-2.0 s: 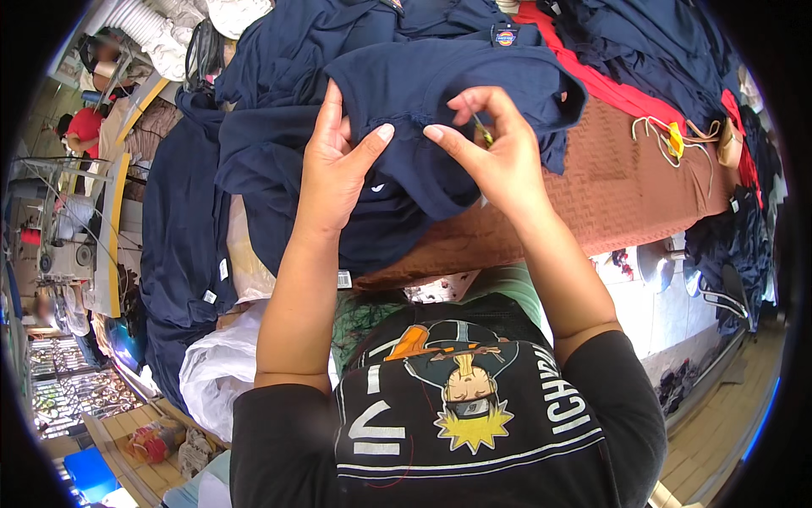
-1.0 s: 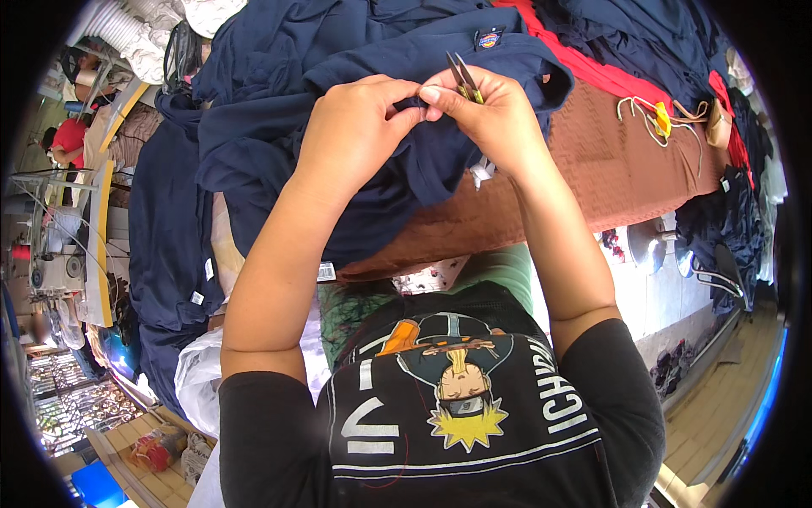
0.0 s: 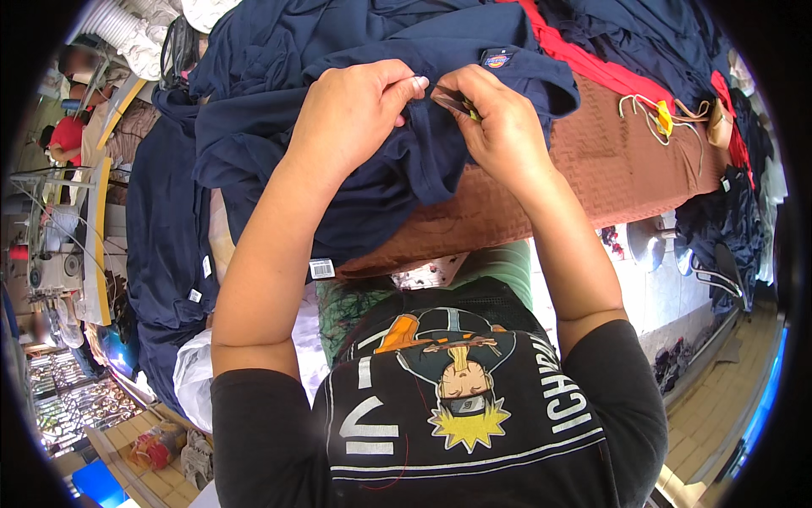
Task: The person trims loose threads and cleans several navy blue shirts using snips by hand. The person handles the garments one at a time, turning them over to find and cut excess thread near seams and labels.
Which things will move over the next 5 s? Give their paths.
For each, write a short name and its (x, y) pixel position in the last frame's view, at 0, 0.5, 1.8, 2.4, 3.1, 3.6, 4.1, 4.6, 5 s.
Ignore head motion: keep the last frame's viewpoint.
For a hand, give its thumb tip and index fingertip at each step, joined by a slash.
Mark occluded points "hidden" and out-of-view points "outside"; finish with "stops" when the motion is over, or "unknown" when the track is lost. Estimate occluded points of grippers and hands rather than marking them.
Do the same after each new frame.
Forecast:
navy blue shirt with Dickies logo: (412, 121) (413, 120) (413, 126) (410, 129) (406, 132) stops
yellow-handled thread snips: (461, 104) (490, 91) (477, 115) (458, 117) (461, 89) (455, 94) (459, 119) stops
right hand: (452, 107)/(447, 89) (455, 79)/(452, 67) (463, 124)/(463, 99) (447, 123)/(453, 106) (427, 89)/(434, 96) (433, 98)/(444, 85) (450, 128)/(453, 111) (453, 126)/(458, 112) (442, 125)/(449, 110)

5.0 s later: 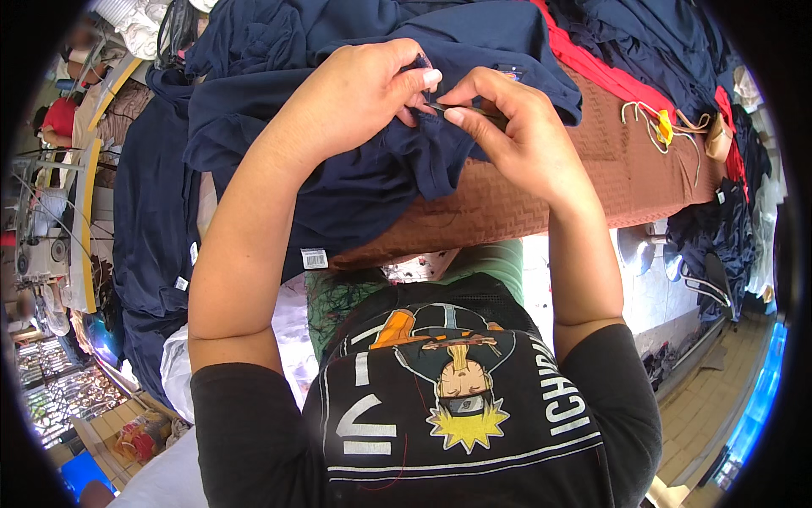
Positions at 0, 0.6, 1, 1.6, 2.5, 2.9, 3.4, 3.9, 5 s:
navy blue shirt with Dickies logo: (412, 127) (404, 109) (416, 108) (421, 105) (422, 103) (404, 103) (414, 112) (431, 114) (423, 151)
yellow-handled thread snips: (467, 112) (481, 119) (488, 125) (483, 124) (509, 133) (514, 127) (516, 117) (493, 126) (505, 100)
left hand: (429, 77)/(419, 87) (330, 199)/(332, 213) (412, 125)/(422, 91) (432, 116)/(421, 70) (397, 135)/(398, 119) (387, 148)/(348, 106) (403, 107)/(398, 102) (422, 78)/(424, 92) (456, 101)/(452, 105)
right hand: (452, 117)/(459, 103) (443, 120)/(458, 104) (445, 125)/(456, 108) (464, 133)/(474, 102) (450, 134)/(459, 109) (457, 124)/(467, 103) (468, 115)/(475, 106) (458, 129)/(467, 118) (472, 110)/(485, 75)

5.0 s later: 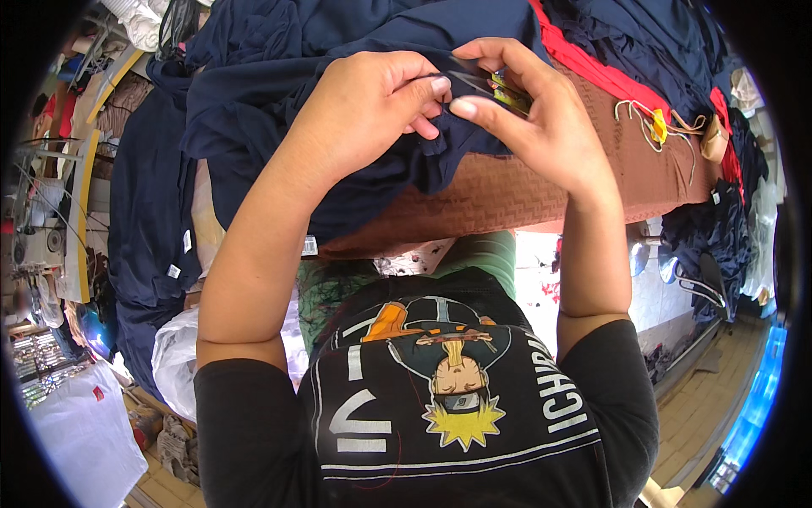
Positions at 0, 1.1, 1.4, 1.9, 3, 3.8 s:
navy blue shirt with Dickies logo: (412, 137) (403, 141) (389, 106) (389, 79) (397, 81) (392, 66)
yellow-handled thread snips: (492, 86) (510, 118) (533, 115) (531, 105) (532, 117) (545, 95)
left hand: (445, 88)/(441, 94) (441, 58)/(443, 106) (98, 96)/(261, 130) (455, 146)/(438, 107) (459, 117)/(451, 85) (439, 124)/(440, 92)
right hand: (459, 96)/(473, 63) (479, 124)/(483, 106) (492, 120)/(498, 109) (481, 96)/(494, 100) (480, 110)/(482, 116) (487, 90)/(488, 85)

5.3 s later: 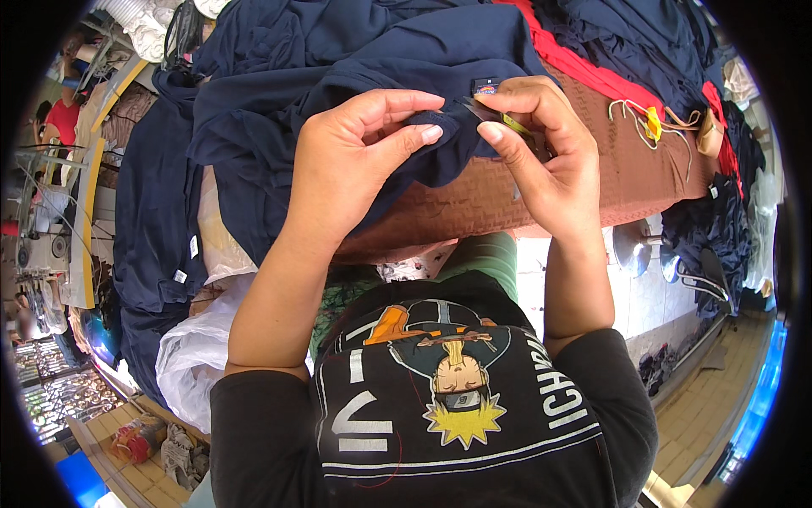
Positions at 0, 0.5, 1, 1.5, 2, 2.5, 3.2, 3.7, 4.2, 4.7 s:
navy blue shirt with Dickies logo: (393, 83) (411, 91) (401, 73) (397, 65) (389, 142) (412, 128) (394, 94) (368, 78) (370, 140) (364, 55)
yellow-handled thread snips: (502, 122) (491, 139) (479, 133) (474, 128) (562, 81) (555, 131) (550, 10) hidden hidden hidden
left hand: (432, 131)/(433, 102) (413, 110)/(402, 102) (401, 93)/(406, 102) (415, 100)/(412, 117) (224, 198)/(259, 197) (495, 262)/(488, 227) (292, 76)/(313, 66) outside (269, 133)/(256, 111) (233, 11)/(230, 12)
right hand: (478, 131)/(485, 105) (441, 143)/(456, 123) (447, 144)/(462, 119) (455, 131)/(469, 110) (561, 93)/(564, 72) (557, 131)/(556, 109) (510, 11)/(531, 21) (629, 5)/outside (522, 87)/(542, 59) outside

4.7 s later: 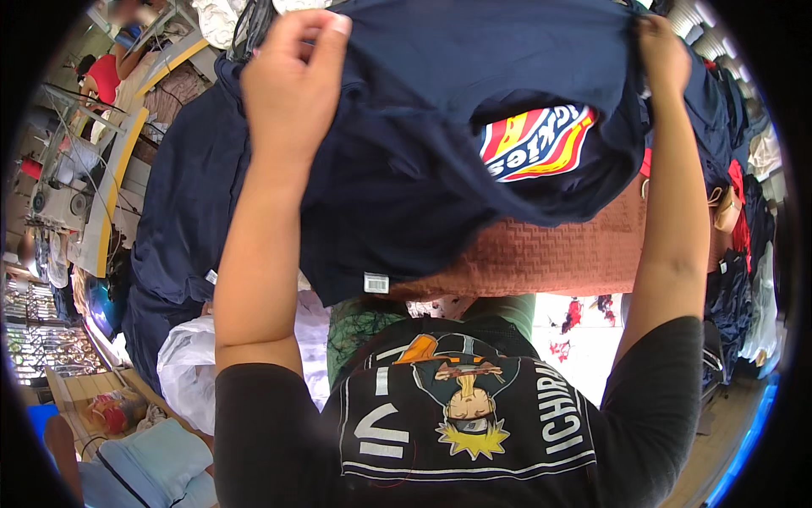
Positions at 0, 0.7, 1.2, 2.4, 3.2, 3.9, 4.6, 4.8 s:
navy blue shirt with Dickies logo: (444, 108) (432, 124) (453, 144) (457, 153) (445, 149) (454, 153) (451, 144) (455, 152)
yellow-handled thread snips: hidden (514, 156) (526, 190) (522, 172) (537, 186) (498, 191) (525, 177) (511, 162)
left hand: (340, 31)/(332, 30) (446, 125)/(460, 105) (473, 161)/(474, 151) (489, 147)/(486, 139) outside (458, 150)/(456, 142) (476, 230)/(455, 237) (470, 145)/(472, 142)
right hand: (636, 23)/(643, 21) (473, 149)/(484, 139) (493, 177)/(496, 171) (503, 171)/(515, 161) (506, 184)/(526, 163) (485, 198)/(490, 175) (503, 175)/(513, 157) (480, 167)/(487, 161)

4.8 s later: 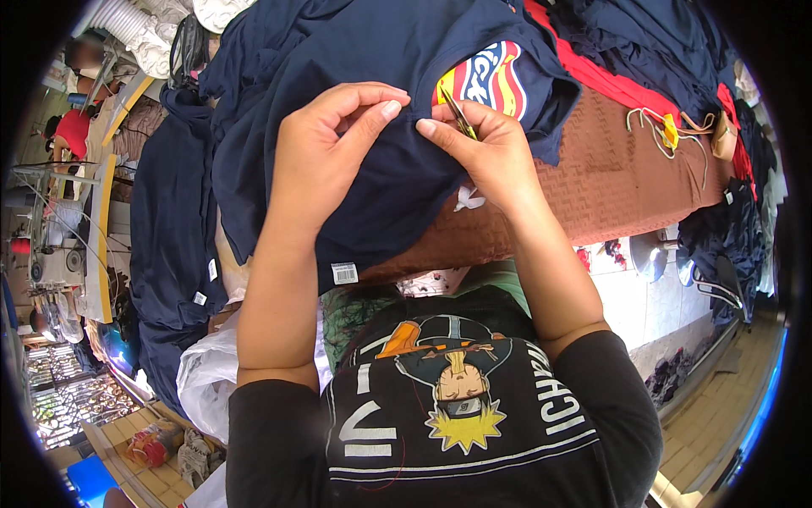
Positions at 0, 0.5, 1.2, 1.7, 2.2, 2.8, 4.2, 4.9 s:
navy blue shirt with Dickies logo: (387, 121) (387, 121) (383, 127) (380, 140) (389, 144) (389, 142) (398, 137) (393, 132)
yellow-handled thread snips: (459, 117) (481, 152) (481, 142) (486, 151) (505, 151) (515, 157) (517, 172) (499, 165)
left hand: (394, 109)/(399, 105) (414, 127)/(415, 129) (440, 132)/(437, 128) (384, 144)/(401, 130) (385, 144)/(375, 132) (391, 238)/(380, 224) (434, 191)/(432, 184) (446, 219)/(443, 209)
right hand: (422, 129)/(433, 121) (443, 150)/(449, 129) (470, 152)/(485, 137) (457, 157)/(468, 145) (481, 154)/(493, 150) (489, 158)/(499, 153) (488, 172)/(498, 158) (484, 166)/(496, 154)

